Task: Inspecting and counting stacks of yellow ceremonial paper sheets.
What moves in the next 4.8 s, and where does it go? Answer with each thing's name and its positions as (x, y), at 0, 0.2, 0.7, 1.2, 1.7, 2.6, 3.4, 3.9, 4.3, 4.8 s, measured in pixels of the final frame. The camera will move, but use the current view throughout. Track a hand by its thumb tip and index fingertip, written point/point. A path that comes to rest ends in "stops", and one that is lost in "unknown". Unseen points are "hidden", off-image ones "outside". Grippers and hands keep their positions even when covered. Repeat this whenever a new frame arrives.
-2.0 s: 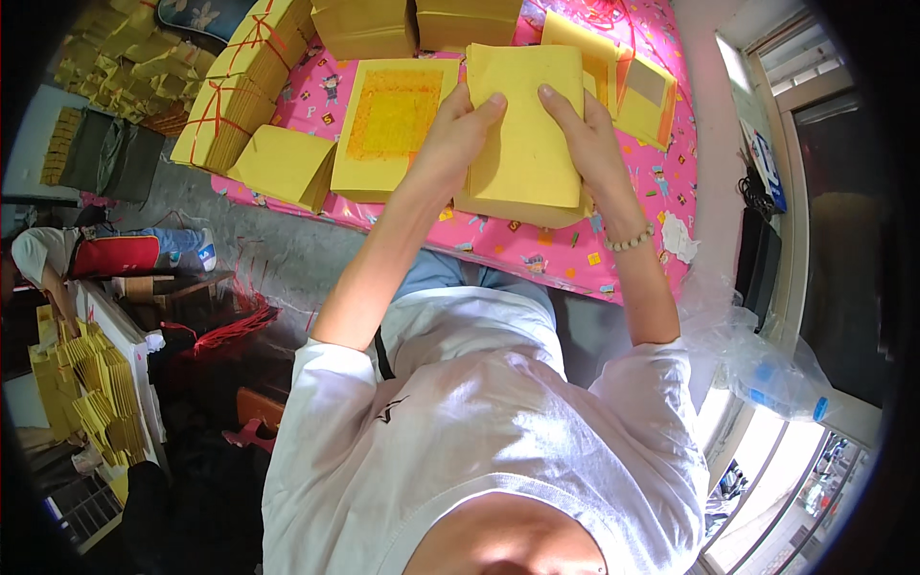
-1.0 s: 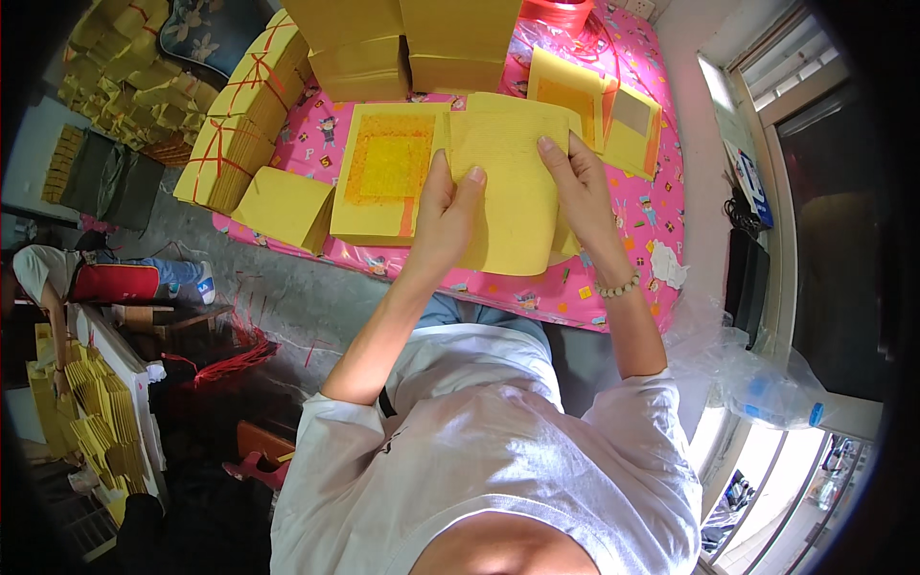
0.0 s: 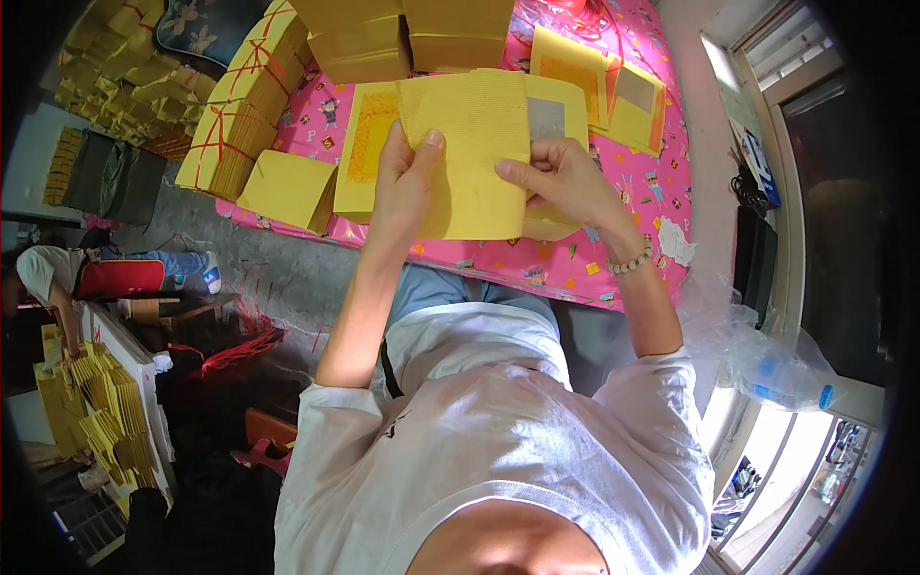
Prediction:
folded bundle of plain yellow paper: (466, 155) (458, 156) (413, 138) (376, 196) (283, 187) (286, 189) (290, 188) (280, 192) stops
batch of yellow sheets with gold foil: (372, 141) (372, 141) (372, 141) (372, 141) (372, 141) (372, 141) (372, 141) (372, 141) (340, 159) (349, 158)
right hand: (503, 161)/(500, 167) (494, 170)/(493, 175) (481, 196)/(484, 199) (436, 126)/(447, 143) (340, 169)/(346, 164) (314, 164)/(324, 155) (319, 162)/(326, 148) (424, 202)/(425, 178) (435, 206)/(437, 187) (428, 196)/(438, 187)

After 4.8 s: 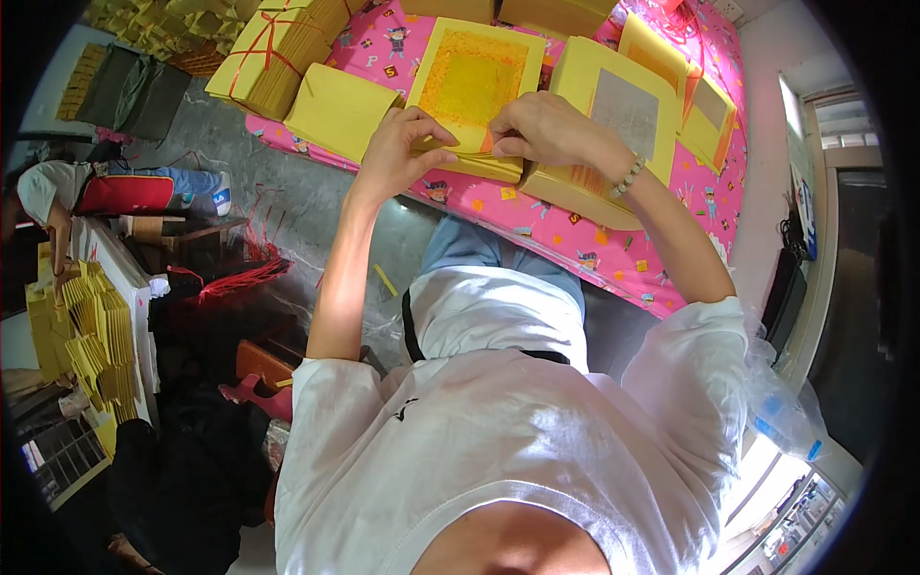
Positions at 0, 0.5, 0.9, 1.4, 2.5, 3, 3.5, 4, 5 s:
batch of yellow sheets with gold foil: (473, 86) (474, 87) (473, 86) (475, 85) (475, 83) (476, 83) (475, 83) (475, 84) (583, 60)
left hand: (451, 160)/(447, 142) (452, 161)/(449, 141) (460, 154)/(450, 135) (460, 162)/(454, 137) (459, 151)/(448, 136) (458, 148)/(448, 137) (458, 147)/(449, 136) (459, 145)/(449, 136) (513, 133)/(525, 100)
right hand: (502, 151)/(513, 144) (499, 150)/(509, 143) (508, 161)/(511, 143) (508, 167)/(493, 136) (506, 150)/(508, 131) (502, 165)/(500, 127) (502, 153)/(505, 132) (498, 145)/(507, 129) (617, 59)/(565, 57)

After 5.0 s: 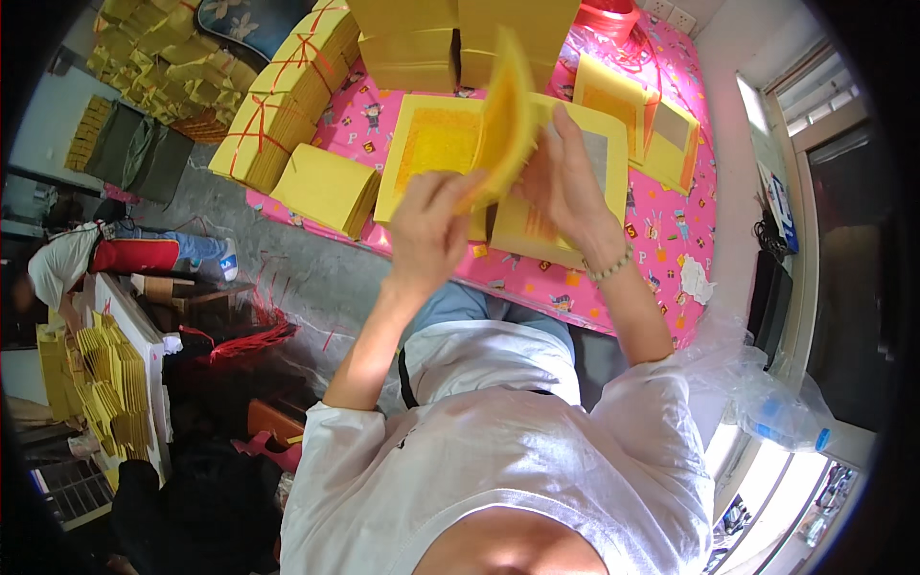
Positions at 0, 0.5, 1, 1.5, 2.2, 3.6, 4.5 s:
batch of yellow sheets with gold foil: (503, 126) (566, 194) (555, 195) (553, 201) (567, 203) (568, 202) (575, 197)
left hand: (462, 200)/(466, 169) (548, 197)/(557, 196) (558, 193)/(554, 183) (554, 192)/(555, 179) (555, 192)/(555, 185) (558, 192)/(561, 186) (571, 195)/(570, 193)
right hand: (545, 112)/(505, 118) (602, 187)/(578, 174) (527, 226)/(587, 159) (590, 187)/(585, 159) (611, 184)/(576, 171) stops

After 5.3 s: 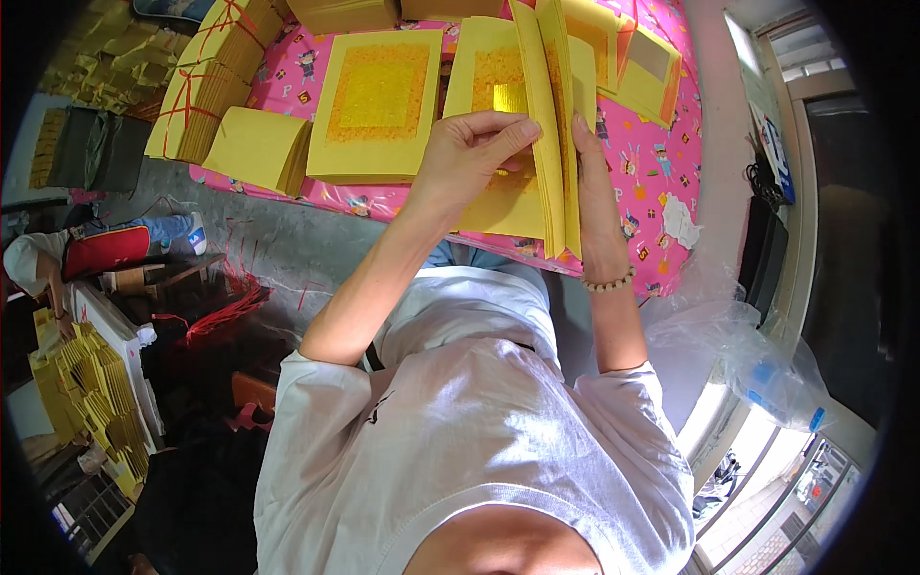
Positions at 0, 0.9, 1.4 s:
right hand: (579, 118)/(542, 99) (575, 118)/(541, 98) (551, 128)/(543, 88)

